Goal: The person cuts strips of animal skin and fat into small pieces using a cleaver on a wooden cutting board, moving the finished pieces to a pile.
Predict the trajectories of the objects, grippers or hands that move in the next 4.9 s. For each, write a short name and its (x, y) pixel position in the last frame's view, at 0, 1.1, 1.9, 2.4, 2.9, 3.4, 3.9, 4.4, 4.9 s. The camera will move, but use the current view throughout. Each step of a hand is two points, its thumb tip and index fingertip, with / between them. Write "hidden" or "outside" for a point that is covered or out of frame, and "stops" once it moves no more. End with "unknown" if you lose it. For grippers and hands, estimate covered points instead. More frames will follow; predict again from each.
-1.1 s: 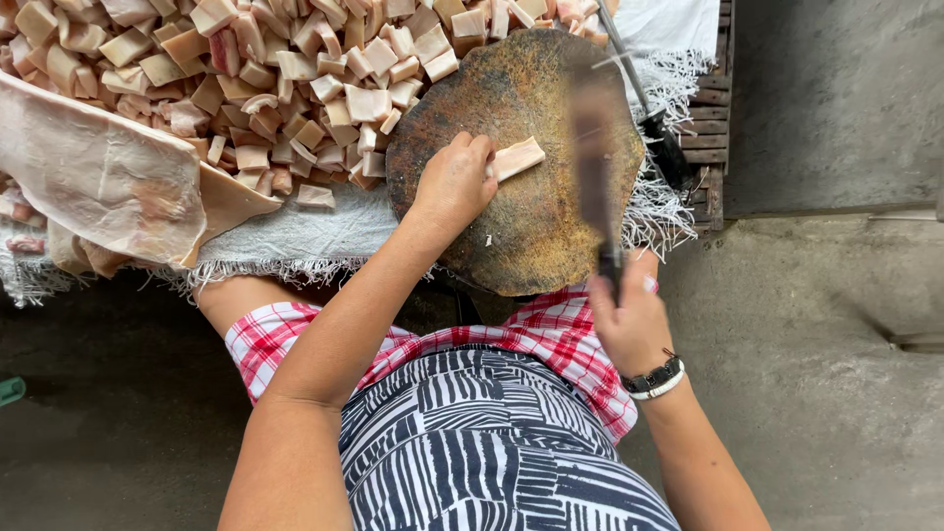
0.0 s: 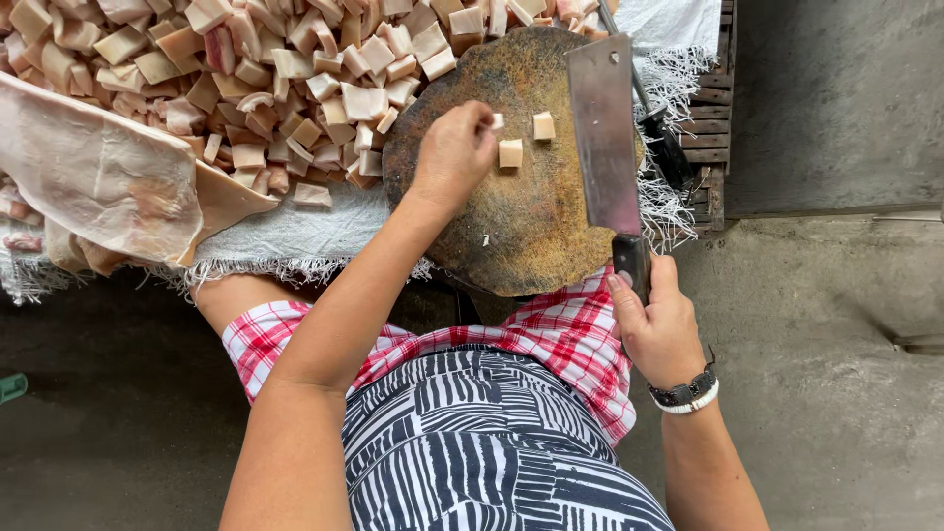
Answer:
metal cleaver with black handle: (608, 155) (578, 137) outside outside outside outside (617, 115) (630, 155) (592, 150)
long pale sheet of pork skin: hidden outside outside outside outside outside outside outside (459, 186)
folded pinkish slab of pork skin: hidden outside outside outside outside (483, 5) (466, 5) stops
left hand: (495, 136)/(490, 121) outside outside unknown
right hand: (612, 278)/(627, 265) (589, 232)/(609, 223) outside outside (643, 13)/(659, 25) (642, 88)/(654, 95) (615, 232)/(623, 229) (616, 254)/(624, 258) (594, 269)/(610, 263)

